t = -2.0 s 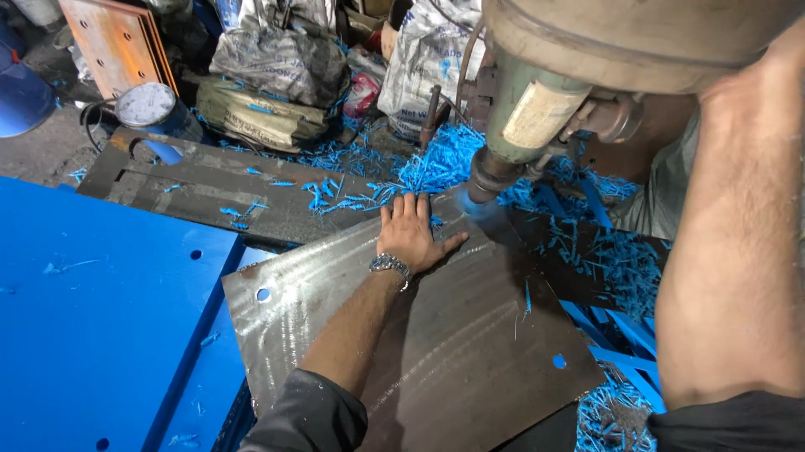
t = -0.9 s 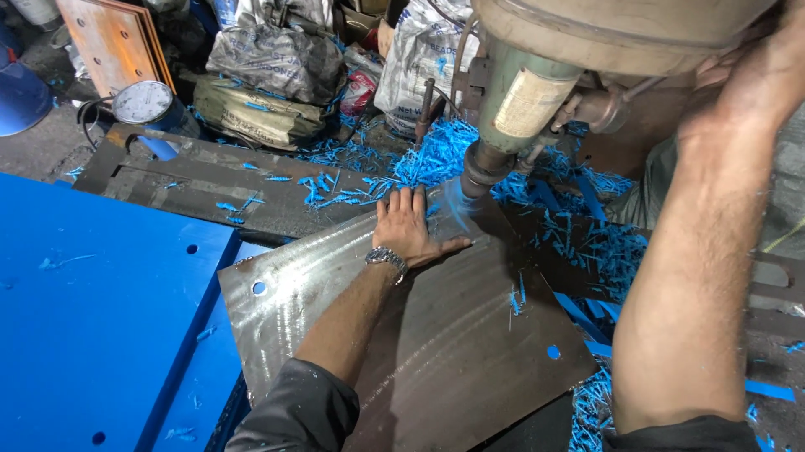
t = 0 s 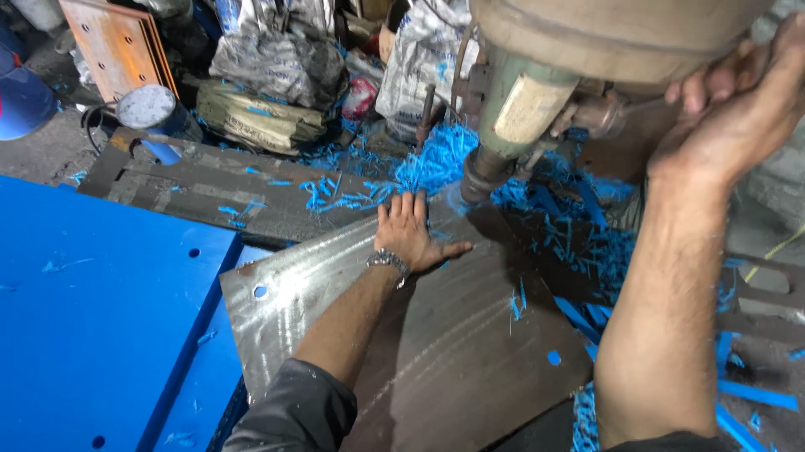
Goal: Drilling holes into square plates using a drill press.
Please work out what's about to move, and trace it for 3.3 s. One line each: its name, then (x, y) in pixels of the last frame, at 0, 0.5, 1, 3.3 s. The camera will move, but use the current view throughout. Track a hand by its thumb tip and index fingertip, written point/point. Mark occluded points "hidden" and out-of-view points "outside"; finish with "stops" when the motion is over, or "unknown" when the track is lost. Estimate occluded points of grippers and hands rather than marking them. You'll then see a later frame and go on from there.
square steel plate with corner holes: (409, 334) (408, 339) (412, 334) (435, 335)
left hand: (469, 251)/(417, 191) (468, 250)/(418, 192) (472, 250)/(419, 193) (290, 276)/(269, 258)
right hand: (803, 42)/(746, 94) (773, 92)/(721, 148) (587, 95)/(575, 120) unknown

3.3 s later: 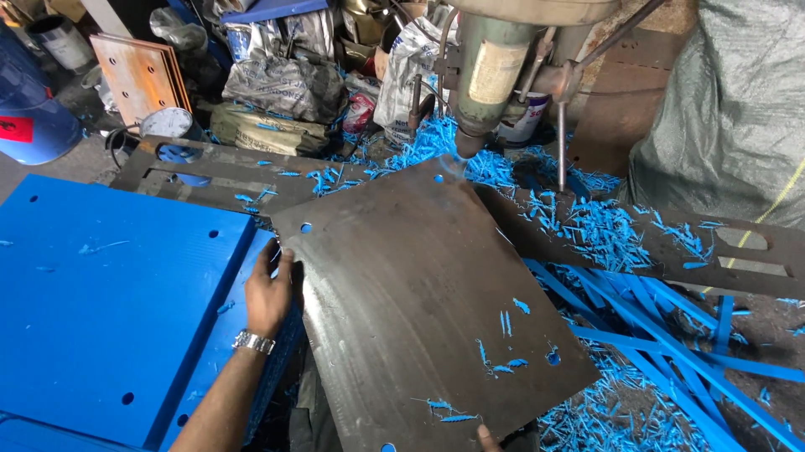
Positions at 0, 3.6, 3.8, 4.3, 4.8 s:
left hand: (290, 255)/(270, 241) (454, 214)/(405, 167) stops

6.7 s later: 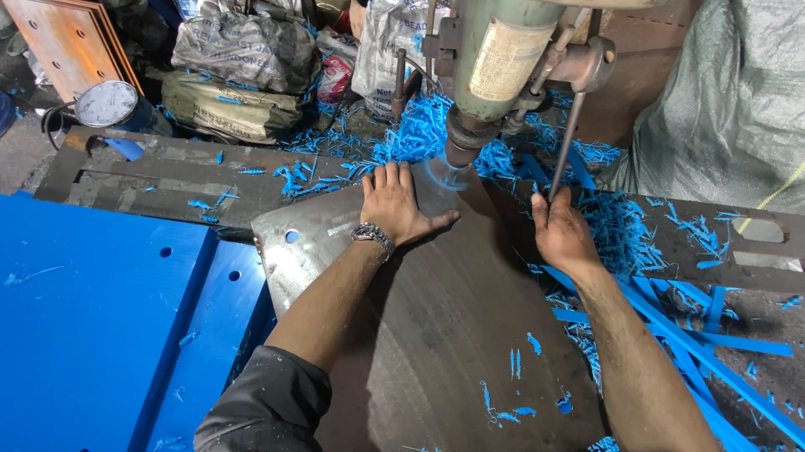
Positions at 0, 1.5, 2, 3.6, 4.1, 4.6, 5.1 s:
square steel plate with corner holes: (428, 324) (427, 307) (424, 304) (428, 304) (426, 303) (419, 310) (421, 313)
drill press feed handle: (590, 65) (589, 74) (587, 79) (573, 77) (572, 75) (570, 74) (563, 79)
right hand: (537, 198)/(552, 206) (524, 142)/(535, 130) (525, 127)/(541, 109) outside unknown

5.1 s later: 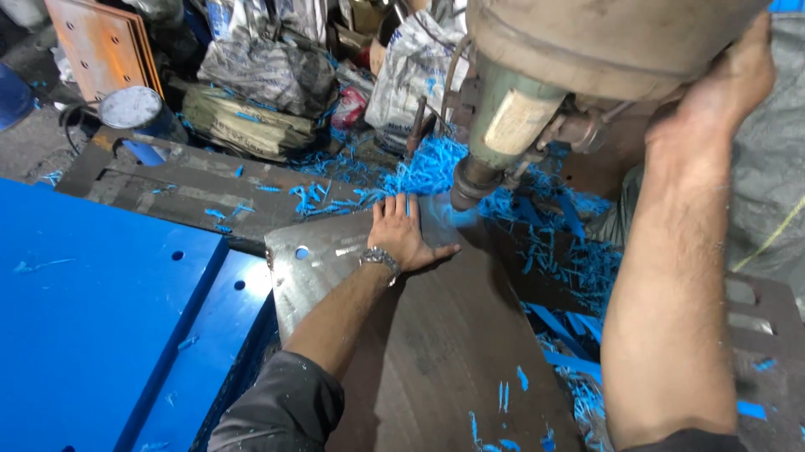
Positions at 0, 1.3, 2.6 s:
drill press feed handle: (584, 131) (593, 124) (600, 134)
right hand: (755, 15)/outside (789, 54)/(744, 96) (584, 107)/(564, 125)

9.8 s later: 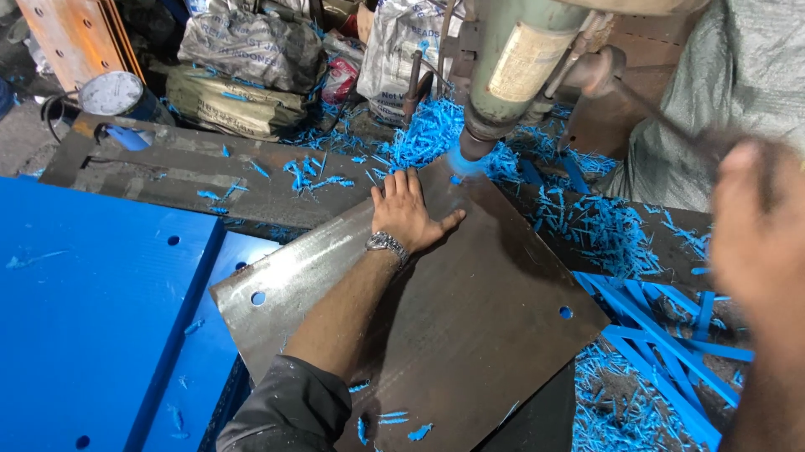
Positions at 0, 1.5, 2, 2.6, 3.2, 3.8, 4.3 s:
right hand: (729, 180)/(730, 160) (561, 221)/(574, 221) (580, 160)/(583, 211) (566, 165)/(579, 211) (560, 165)/(571, 209) (558, 161)/(563, 201) (559, 159)/(557, 190)

